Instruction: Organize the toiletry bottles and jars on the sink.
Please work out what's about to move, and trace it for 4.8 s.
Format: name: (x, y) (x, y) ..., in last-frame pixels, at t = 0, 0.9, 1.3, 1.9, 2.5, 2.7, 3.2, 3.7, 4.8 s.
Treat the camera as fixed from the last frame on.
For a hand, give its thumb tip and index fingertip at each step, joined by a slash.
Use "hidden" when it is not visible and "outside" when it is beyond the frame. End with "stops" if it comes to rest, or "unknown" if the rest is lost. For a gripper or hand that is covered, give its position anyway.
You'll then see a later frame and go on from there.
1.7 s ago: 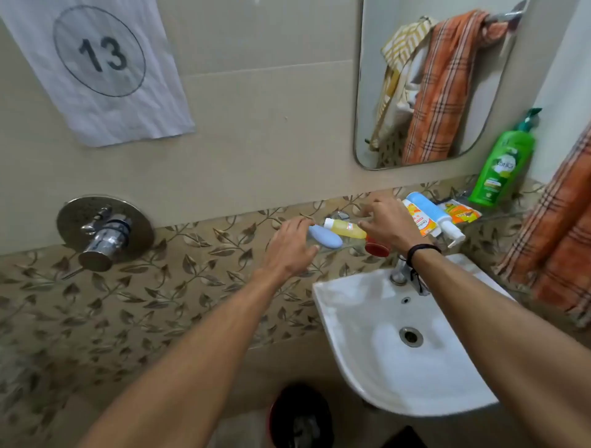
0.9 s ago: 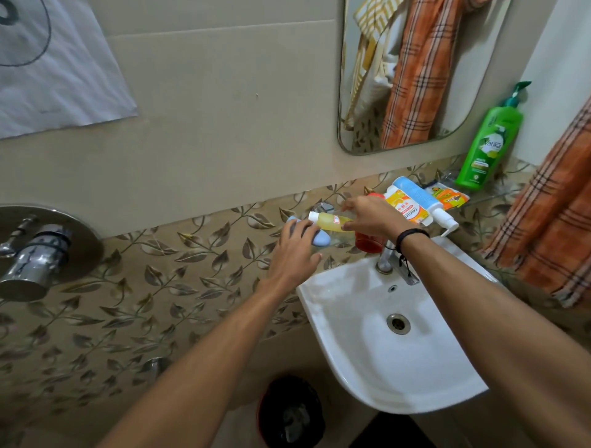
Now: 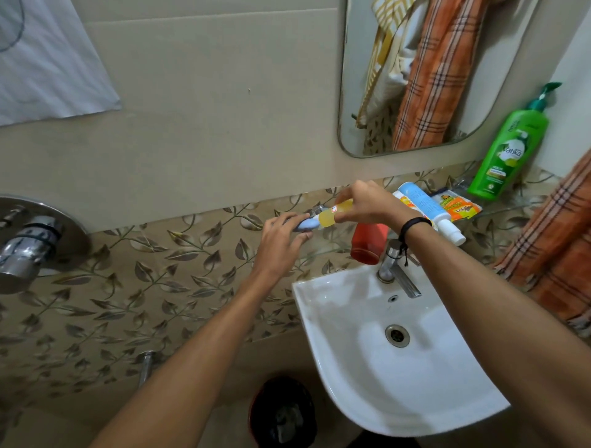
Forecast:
small blue squeeze bottle: (307, 224) (291, 215) (290, 213) (294, 213) stops
small yellow squeeze bottle: (336, 213) (326, 208) (322, 212) (327, 211) (328, 210) (329, 210) (329, 211) (336, 212) (336, 212)
red shampoo bottle: (369, 238) (369, 238) (369, 238) (369, 238) (369, 238) (369, 238) (369, 238) (371, 230) (387, 189)
left hand: (309, 232)/(307, 214) (290, 225)/(287, 204) (298, 227)/(291, 208) (300, 230)/(294, 213) (301, 231)/(296, 214) (301, 232)/(295, 214) (305, 232)/(295, 209) (297, 204)/(292, 188) (337, 201)/(317, 162)
right hand: (336, 220)/(337, 210) (332, 214)/(320, 189) (330, 211)/(323, 203) (328, 216)/(327, 201) (327, 214)/(325, 202) (328, 215)/(326, 203) (336, 222)/(331, 198) (351, 282)/(353, 239) (388, 174)/(391, 166)

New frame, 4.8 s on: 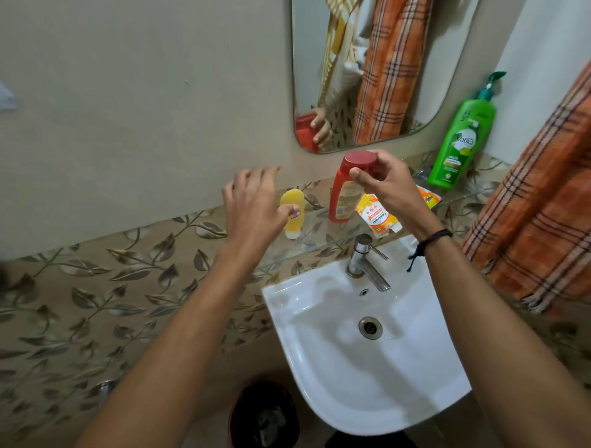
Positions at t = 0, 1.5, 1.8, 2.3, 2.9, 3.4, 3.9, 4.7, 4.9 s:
light blue bottle with white pump: (390, 201) (390, 201) (390, 201) (390, 201) (416, 184) (406, 172) (409, 169) (423, 168) (423, 168)
left hand: (299, 203)/(275, 162) (329, 189)/(315, 164) (333, 174)/(321, 149) (375, 231)/(380, 222) (394, 230)/(388, 196) (398, 211)/(377, 177) (399, 203)/(384, 180) stops
right hand: (351, 171)/(352, 162) (355, 201)/(342, 180) (380, 197)/(374, 170) (406, 233)/(411, 204) (432, 181)/(438, 165) (416, 155)/(418, 141) (394, 166)/(397, 153) (397, 187)/(402, 154) (429, 177)/(432, 151)

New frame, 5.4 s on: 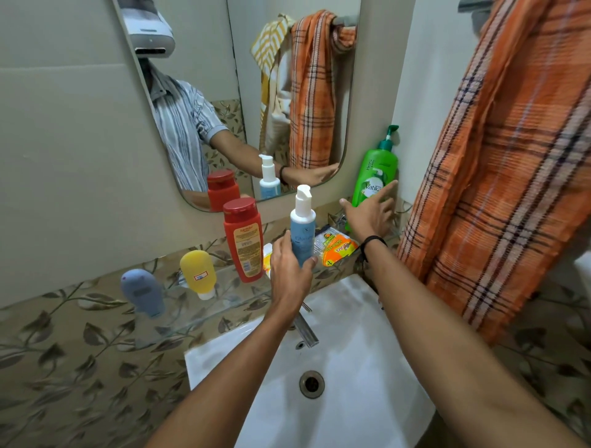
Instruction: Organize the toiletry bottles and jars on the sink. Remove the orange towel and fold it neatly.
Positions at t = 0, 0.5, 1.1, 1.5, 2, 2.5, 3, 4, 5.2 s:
orange plaid towel: (494, 176) (494, 176) (494, 176) (494, 176) (494, 176) (532, 155) (537, 154) (445, 274) outside
left hand: (315, 258)/(291, 230) (314, 256)/(293, 229) (316, 255)/(288, 226) (307, 274)/(297, 245) (350, 269)/(361, 264) (426, 171)/(421, 147) (521, 89)/(491, 50) (466, 205)/(487, 182) unknown
right hand: (342, 200)/(399, 185) (350, 215)/(392, 189) (350, 222)/(394, 200) (358, 233)/(355, 227) (424, 159)/(502, 129) (459, 115)/(465, 114) (434, 172)/(436, 171) (489, 185)/(517, 151) unknown

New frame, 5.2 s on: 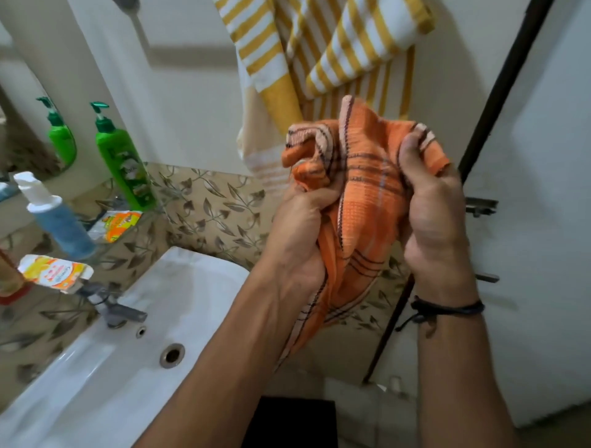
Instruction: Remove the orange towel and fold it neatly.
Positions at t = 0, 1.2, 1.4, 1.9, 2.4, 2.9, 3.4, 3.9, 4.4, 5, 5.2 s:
orange plaid towel: (356, 208) (426, 354) (406, 383) (402, 430) (405, 396) (376, 412) (379, 389) (392, 398) (383, 392) (385, 398) (395, 398)
left hand: (344, 192)/(351, 166) (391, 286)/(388, 277) (420, 331)/(421, 327) (404, 335)/(424, 334) (404, 344)/(421, 340) (392, 340)/(407, 346) (330, 313)/(342, 313) (313, 305)/(321, 299) (333, 316)/(339, 321) (379, 380)/(385, 370) (388, 399)/(391, 369)
right hand: (402, 136)/(384, 136) (499, 303)/(494, 303) (478, 315)/(460, 314) (415, 332)/(425, 309) (448, 353)/(446, 325) (386, 420)/(386, 376) (451, 445)/(453, 442) (489, 440)/outside (458, 390)/(465, 372) (392, 371)/(392, 373) (395, 373)/(388, 362)

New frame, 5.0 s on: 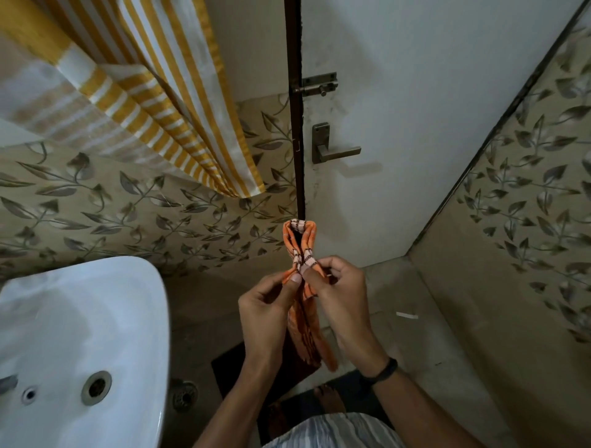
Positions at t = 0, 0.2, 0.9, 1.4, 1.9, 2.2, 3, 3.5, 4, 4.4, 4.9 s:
orange plaid towel: (303, 291) (310, 286) (297, 294) (293, 270) (291, 295) (283, 292) (287, 305) (299, 302) (294, 307) (301, 296) (306, 299)
left hand: (296, 279)/(298, 269) (308, 290)/(302, 265) (273, 270)/(283, 258) (267, 252)/(259, 233) (276, 274)/(277, 260) (266, 270)/(265, 256) (267, 279)/(270, 268) (278, 301)/(281, 293) (277, 283)/(253, 252) (282, 286)/(265, 245) (286, 278)/(273, 250)
right hand: (303, 266)/(303, 267) (306, 266)/(297, 261) (324, 277)/(320, 251) (316, 256)/(310, 247) (323, 255)/(315, 257) (312, 269)/(309, 261) (325, 266)/(334, 245) (322, 265)/(315, 266) (333, 265)/(329, 254) (339, 266)/(332, 261) (336, 269)/(340, 246)

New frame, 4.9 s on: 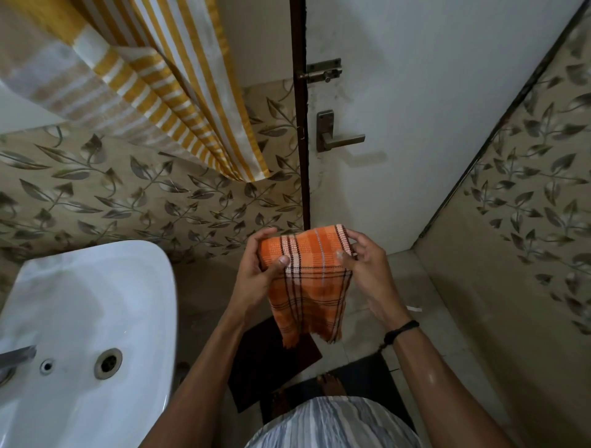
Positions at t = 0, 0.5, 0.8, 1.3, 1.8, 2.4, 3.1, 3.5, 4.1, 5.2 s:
orange plaid towel: (307, 279) (298, 273) (312, 285) (301, 280) (290, 266) (299, 270) (304, 238) (307, 236) (297, 218) (300, 237)
left hand: (288, 257)/(276, 230) (288, 259)/(276, 224) (283, 252)/(270, 230) (274, 259)/(258, 224) (267, 253)/(272, 221) (269, 228)/(255, 207) (305, 232)/(301, 218) (294, 232)/(291, 209) (265, 207)/(266, 196) (273, 226)/(235, 181)
right hand: (337, 251)/(341, 229) (324, 263)/(335, 227) (327, 249)/(340, 227) (329, 249)/(336, 228) (322, 244)/(325, 226) (309, 234)/(317, 229) (297, 206)/(299, 198) (323, 237)/(325, 214) (321, 228)/(329, 202) (325, 202)/(352, 171)

